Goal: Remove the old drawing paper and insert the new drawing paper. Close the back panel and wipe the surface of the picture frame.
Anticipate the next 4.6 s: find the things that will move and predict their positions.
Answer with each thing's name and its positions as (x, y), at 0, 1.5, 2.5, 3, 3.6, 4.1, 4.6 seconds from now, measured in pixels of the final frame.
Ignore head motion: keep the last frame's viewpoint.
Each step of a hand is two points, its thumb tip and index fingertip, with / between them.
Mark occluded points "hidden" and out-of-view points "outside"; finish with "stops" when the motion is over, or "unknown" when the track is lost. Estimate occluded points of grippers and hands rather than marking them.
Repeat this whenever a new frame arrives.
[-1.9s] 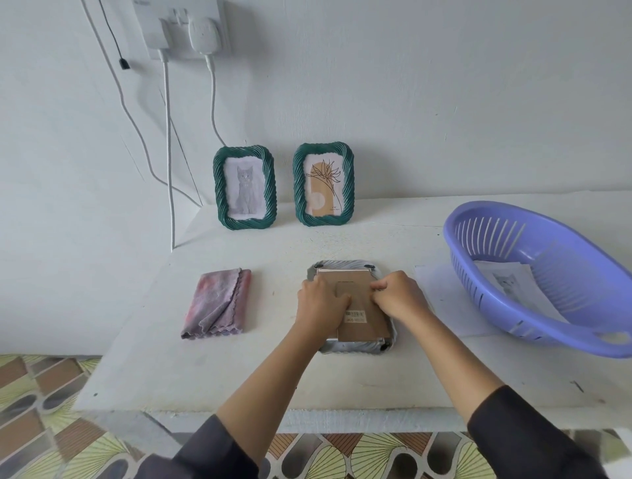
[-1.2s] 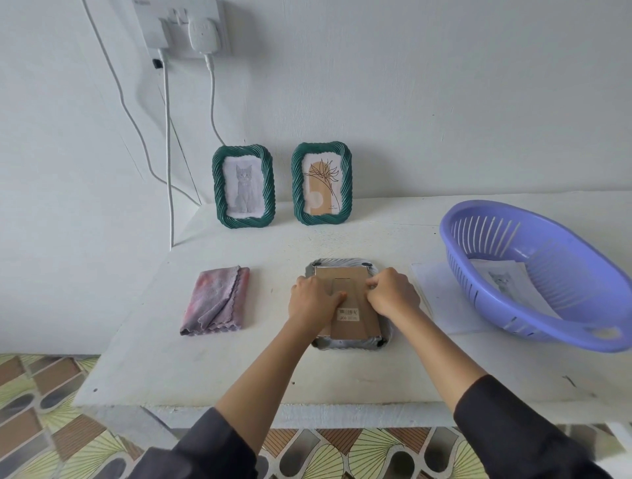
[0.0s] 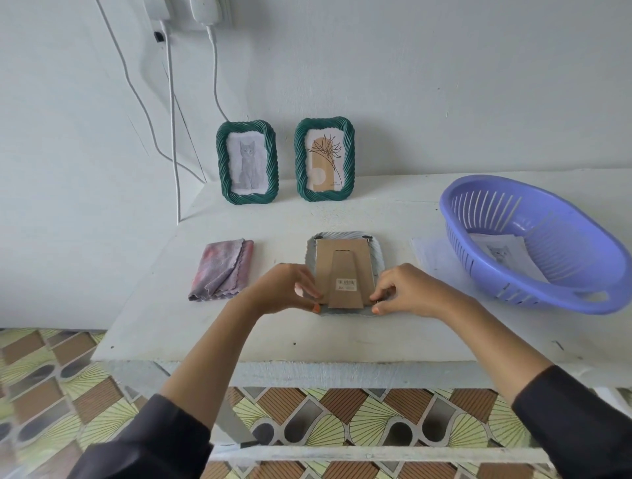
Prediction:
gray woven picture frame: (344, 273) (344, 273) (344, 273) (347, 274) (352, 248) (333, 270) (335, 273)
brown cardboard back panel: (344, 273) (344, 273) (344, 273) (346, 274) (357, 252) hidden hidden
left hand: (320, 310)/(322, 295) (318, 237)/(319, 232) (320, 241)/(320, 244) (306, 254)/(314, 250) (328, 204)/(333, 199) (307, 255)/(307, 249) (304, 262)/(311, 262)
right hand: (372, 310)/(370, 301) (367, 239)/(370, 242) (372, 241)/(364, 246) (379, 271)/(369, 256) (334, 207)/(330, 209) (361, 262)/(365, 245) (363, 263)/(368, 244)

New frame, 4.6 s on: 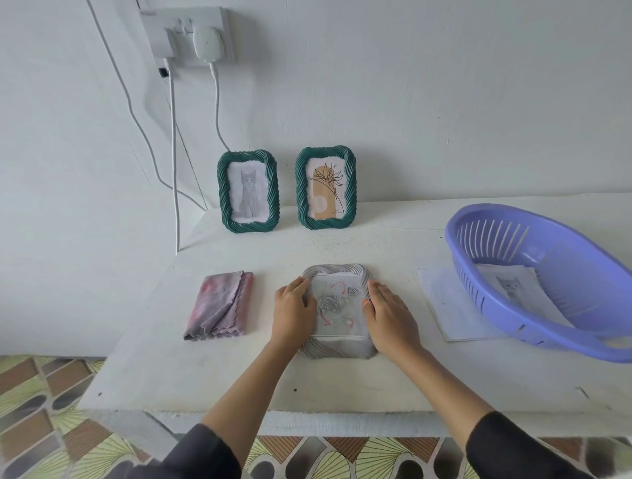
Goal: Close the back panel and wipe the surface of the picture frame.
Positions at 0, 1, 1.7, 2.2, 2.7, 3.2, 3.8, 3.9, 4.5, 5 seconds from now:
folded pink and gray cloth: (219, 305) (246, 267) (349, 255) (363, 302) (364, 282) (361, 279) (388, 266) (373, 262) (249, 263) (225, 300)
left hand: (305, 296)/(313, 296) (238, 274)/(248, 256) (307, 286)/(306, 270) (306, 286)/(306, 269) (306, 286)/(307, 269) (307, 287)/(306, 268) (325, 256)/(299, 236) (374, 252)/(336, 226) (251, 278)/(242, 239) (250, 296)/(238, 272)
right hand: (367, 297)/(372, 276) (356, 283)/(371, 264) (360, 261)/(340, 238) (378, 305)/(339, 296) (375, 288)/(340, 273) (371, 286)/(335, 273) (383, 258)/(374, 241) (369, 251)/(359, 245) (365, 243)/(339, 254) (357, 296)/(366, 279)

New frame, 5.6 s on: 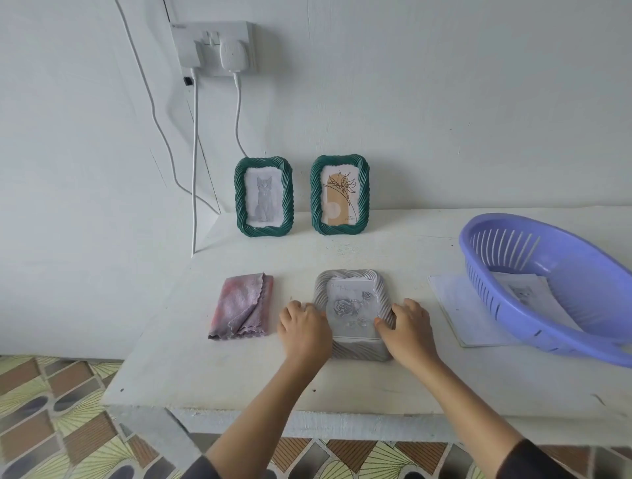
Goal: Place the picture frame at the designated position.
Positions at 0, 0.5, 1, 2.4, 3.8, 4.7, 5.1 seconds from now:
gray woven picture frame: (353, 314) (352, 269) (423, 184) (424, 193) (425, 194) (433, 192) (433, 192)
white drawing paper: (464, 312) (464, 312) (464, 312) (464, 312) (464, 312) (464, 312) (484, 319)
purple plastic basket: (551, 287) (551, 287) (551, 287) (551, 287) (551, 287) (578, 287) (589, 286)
left hand: (318, 310)/(311, 311) (320, 279)/(315, 261) (393, 201)/(386, 188) (401, 203)/(395, 193) (399, 212)/(393, 199) (435, 291)/(427, 299) (460, 306)/(443, 302)
right hand: (378, 317)/(389, 321) (375, 284)/(384, 268) (447, 182)/(447, 177) (443, 204)/(439, 194) (445, 205)/(443, 200) (475, 256)/(477, 235) (479, 285)/(480, 255)

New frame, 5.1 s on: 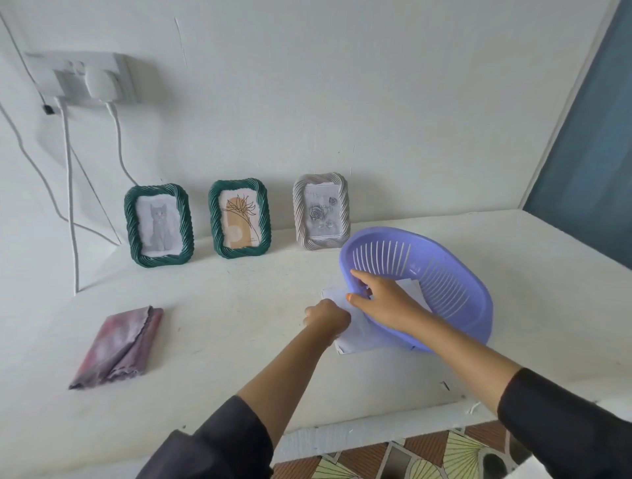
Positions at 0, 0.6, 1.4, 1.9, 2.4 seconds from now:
white drawing paper: (357, 326) (353, 320) (346, 309) (370, 200) (400, 297)
purple plastic basket: (418, 288) (417, 289) (420, 289) (429, 298) (417, 291)
left hand: (342, 316)/(332, 314) (347, 312)/(332, 313) (338, 317)/(339, 311) (371, 241)/(375, 235) (354, 279)/(342, 260)
right hand: (346, 296)/(352, 267) (348, 294)/(350, 266) (348, 291)/(350, 265) (362, 209)/(367, 221) (414, 293)/(416, 288)

